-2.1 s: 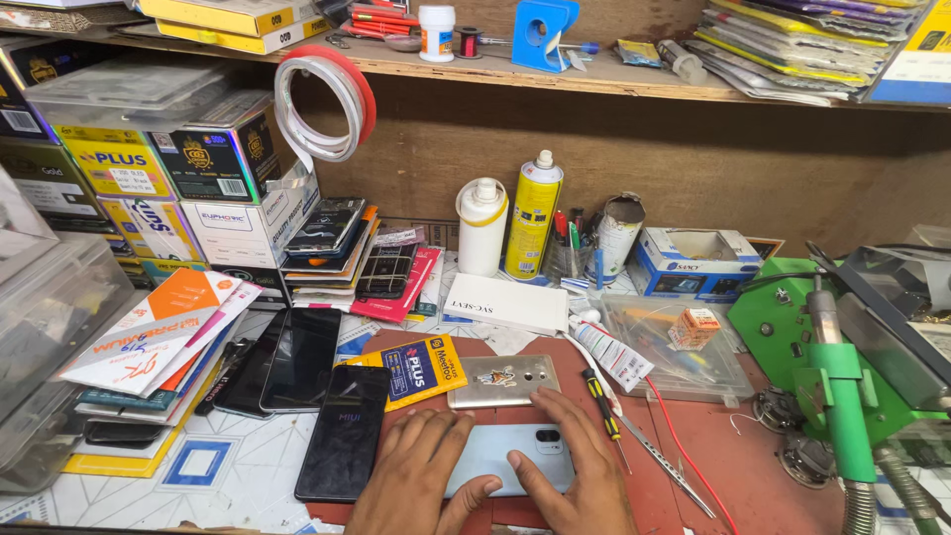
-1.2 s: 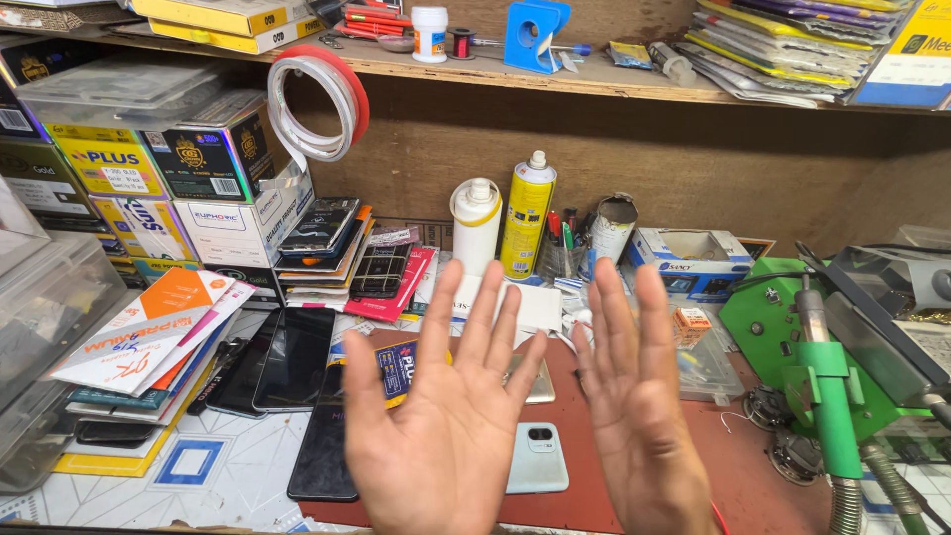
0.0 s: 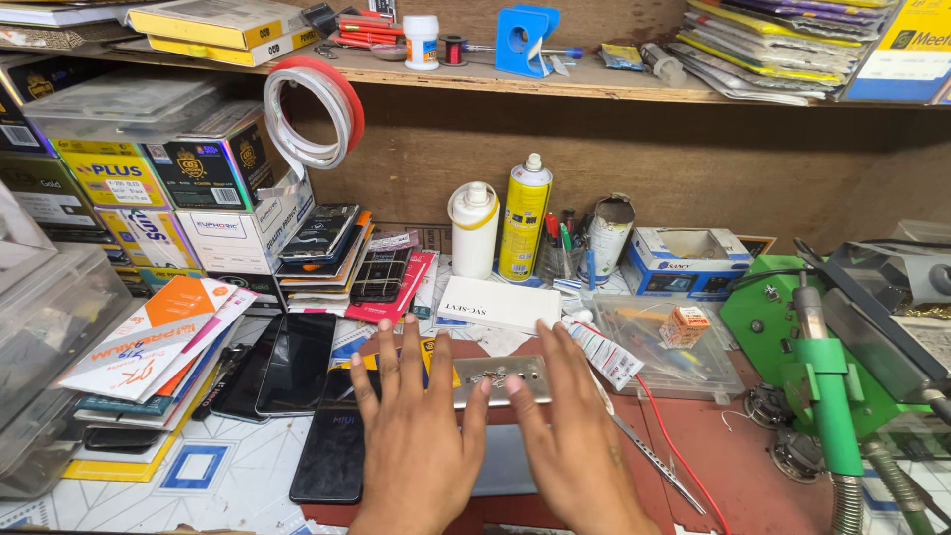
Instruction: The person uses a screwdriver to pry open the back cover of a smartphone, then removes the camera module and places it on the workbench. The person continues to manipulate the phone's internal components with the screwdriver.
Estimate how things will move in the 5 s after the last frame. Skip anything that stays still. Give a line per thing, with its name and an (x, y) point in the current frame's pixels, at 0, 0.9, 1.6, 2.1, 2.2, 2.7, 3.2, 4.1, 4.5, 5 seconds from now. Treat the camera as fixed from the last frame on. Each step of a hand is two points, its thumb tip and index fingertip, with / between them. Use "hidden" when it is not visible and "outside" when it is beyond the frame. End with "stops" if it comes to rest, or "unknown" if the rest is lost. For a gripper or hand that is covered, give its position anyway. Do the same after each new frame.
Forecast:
smartphone: (502, 461) (502, 461) (502, 461) (502, 461) (499, 449) (493, 440) (479, 427) (448, 391) (471, 397) (492, 408)
light blue phone back cover: (502, 461) (502, 461) (502, 461) (502, 461) (499, 449) (493, 440) (479, 427) hidden hidden hidden
black and yellow screwdriver: (598, 409) (598, 409) (598, 409) (602, 411) (598, 407) (587, 405) (572, 436) (550, 460) (577, 433) (565, 425)
left hand: (483, 385)/(438, 331) (484, 427)/(455, 377) (488, 451)/(476, 406) (514, 507)/(485, 414) (515, 509)/(482, 417) (512, 500)/(479, 408) (512, 486)/(474, 412) (410, 398)/(457, 382) (436, 413)/(464, 404) (455, 410)/(476, 403)
right hand: (516, 383)/(547, 326) (491, 448)/(509, 388) (494, 474)/(504, 415) (591, 418)/(603, 393) (590, 418)/(601, 385) (585, 416)/(586, 382) (536, 431)/(551, 383) (512, 451)/(506, 412) (540, 423)/(524, 407) (536, 418)/(519, 399)

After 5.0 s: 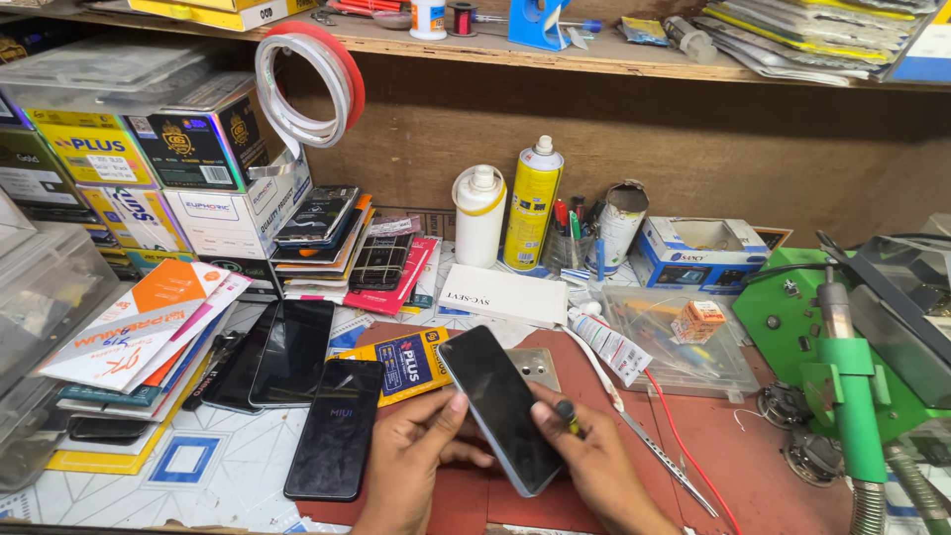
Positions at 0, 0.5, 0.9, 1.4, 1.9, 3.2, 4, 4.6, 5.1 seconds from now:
black and yellow screwdriver: (569, 419) (594, 406) (586, 417) (566, 434) (563, 434) (579, 424) stops
left hand: (457, 402)/(478, 395) (458, 393)/(479, 387) (444, 394)/(467, 397) (432, 398)/(453, 399) (428, 393)/(449, 393) (442, 406)/(439, 354) stops
right hand: (540, 411)/(522, 391) (560, 396)/(529, 391) (553, 404)/(528, 388) (536, 414)/(516, 391) (534, 415)/(514, 391) (546, 407)/(518, 389) stops

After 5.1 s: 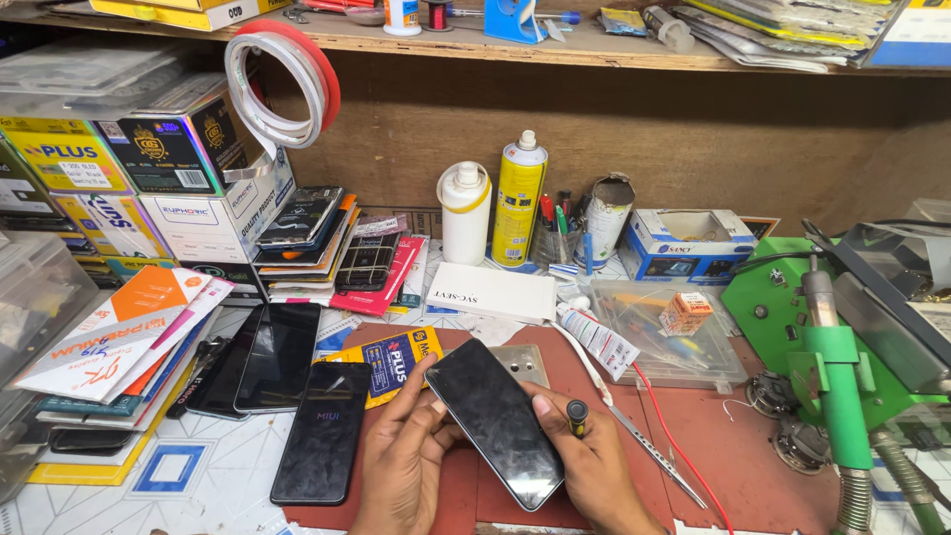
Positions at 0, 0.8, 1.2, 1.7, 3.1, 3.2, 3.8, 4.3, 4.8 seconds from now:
smartphone: (495, 424) (492, 424) (498, 413) (508, 402) (467, 396) (465, 395) (453, 397) (461, 402) (449, 395)
black and yellow screwdriver: (578, 419) (576, 419) (589, 411) (600, 407) (523, 473) (526, 482) (521, 513) (534, 495) (534, 501)
left hand: (432, 401)/(432, 357) (431, 394)/(432, 355) (467, 413)/(435, 354) (506, 454)/(457, 367) (481, 423)/(458, 364) (480, 418)/(452, 365) (487, 424)/(402, 359) (500, 436)/(416, 349) (483, 423)/(403, 348)
right hand: (542, 402)/(517, 390) (538, 404)/(513, 389) (547, 395)/(521, 378) (559, 386)/(530, 370) (491, 488)/(492, 399) (498, 494)/(490, 409) (502, 474)/(498, 417) (519, 453)/(513, 435) (506, 475)/(493, 426)

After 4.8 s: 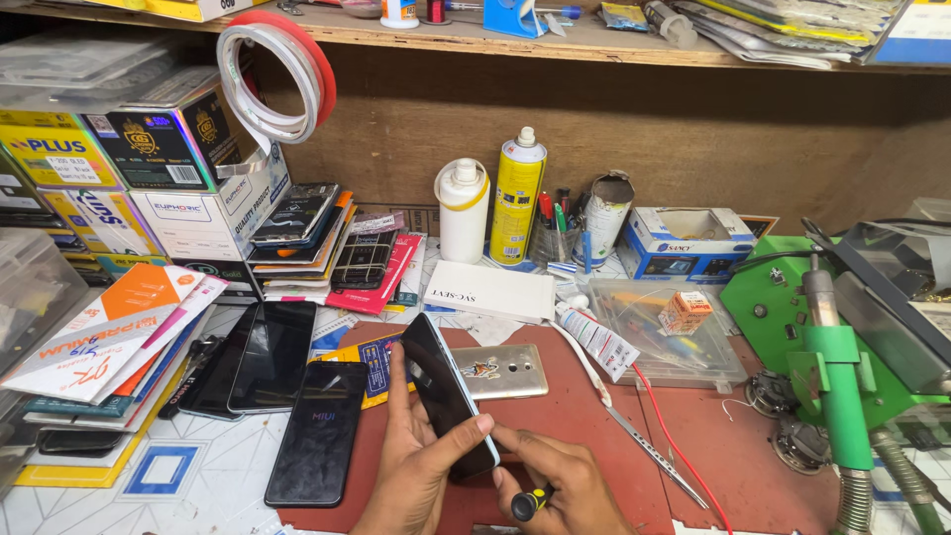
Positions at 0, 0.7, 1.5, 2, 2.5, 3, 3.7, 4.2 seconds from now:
smartphone: (446, 394) (446, 396) (447, 394) (446, 397) (452, 384) (462, 391) (470, 391) (472, 390)
black and yellow screwdriver: (532, 501) (522, 499) (531, 491) (534, 486) (530, 475) (514, 502) (506, 491) (509, 491)
left hand: (481, 423)/(400, 347) (482, 418)/(401, 356) (484, 420)/(404, 348) (483, 420)/(403, 356) (502, 438)/(409, 332) (485, 437)/(425, 340) (500, 448)/(439, 342) (508, 441)/(440, 338)
right hand: (504, 475)/(491, 426) (503, 460)/(491, 421) (503, 467)/(495, 428) (501, 461)/(497, 428) (512, 482)/(499, 447) (493, 492)/(498, 421) (490, 498)/(496, 413) (494, 494)/(494, 413)

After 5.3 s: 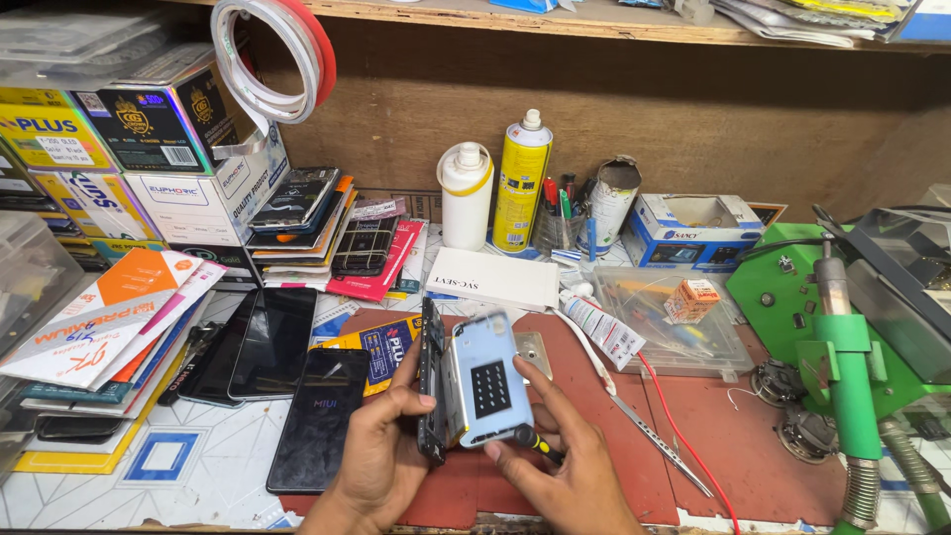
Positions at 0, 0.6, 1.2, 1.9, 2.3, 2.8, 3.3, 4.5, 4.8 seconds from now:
smartphone: (434, 382) (434, 393) (458, 420) (472, 442) (486, 451) (485, 451) (480, 454) (480, 449) (467, 455)
light blue phone back cover: (490, 379) (531, 356) (536, 354) (537, 341) (535, 334) stops
black and yellow screwdriver: (539, 443) (553, 411) (547, 466) (537, 426) (549, 417) (556, 424) (534, 423) (511, 390) (487, 404)
left hand: (420, 396)/(441, 336) (415, 414)/(472, 389) (442, 426)/(479, 407) (468, 441)/(475, 392) (465, 511)/(480, 413) (480, 498)/(478, 420) (486, 497)/(490, 420) (492, 490)/(476, 436) (492, 487)/(474, 437)
right hand: (497, 453)/(518, 360) (538, 417)/(552, 381) (501, 468)/(516, 387) (534, 436)/(540, 377) (566, 432)/(548, 372) (536, 426)/(543, 393) (510, 464)/(530, 392) (506, 443)/(532, 388) (499, 433)/(527, 389)

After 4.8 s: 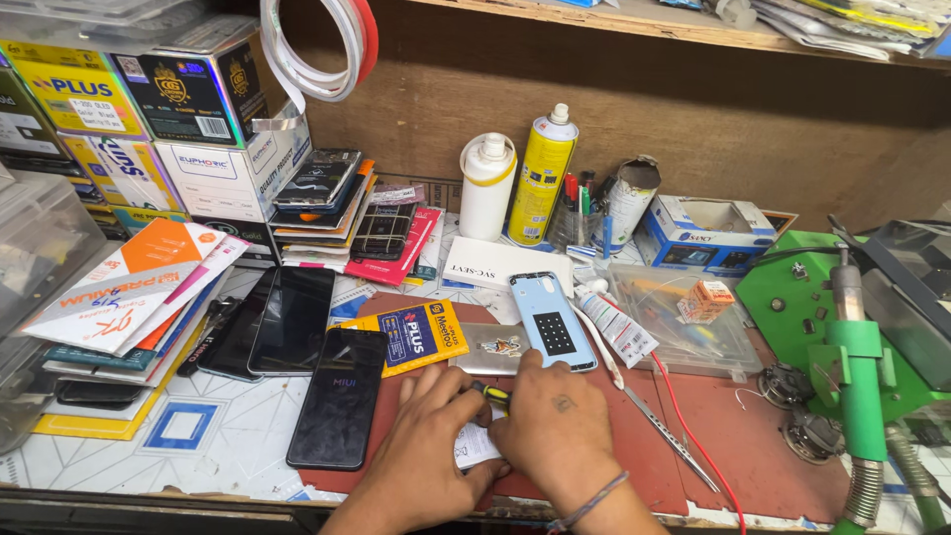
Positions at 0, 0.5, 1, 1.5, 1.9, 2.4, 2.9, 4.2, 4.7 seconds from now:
smartphone: (475, 441) (475, 441) (483, 438) (493, 436) stops
black and yellow screwdriver: (495, 394) (489, 394) (507, 390) (522, 383) (544, 380) (573, 357) (584, 375) (578, 403) (578, 403)
left hand: (499, 474)/(484, 424) (493, 462)/(485, 423) (502, 471)/(498, 407) (502, 475)/(518, 420) (500, 474)/(516, 403) (500, 473)/(510, 405) (509, 473)/(504, 401) (505, 474)/(500, 400) (506, 477)/(494, 401)
right hand: (505, 423)/(534, 381) (514, 409)/(528, 379) (509, 418)/(547, 371) (512, 411)/(537, 382) (518, 432)/(546, 381) (567, 375)/(569, 390) (569, 404)/(565, 327) (567, 431)/(553, 383) (564, 425)/(561, 378)

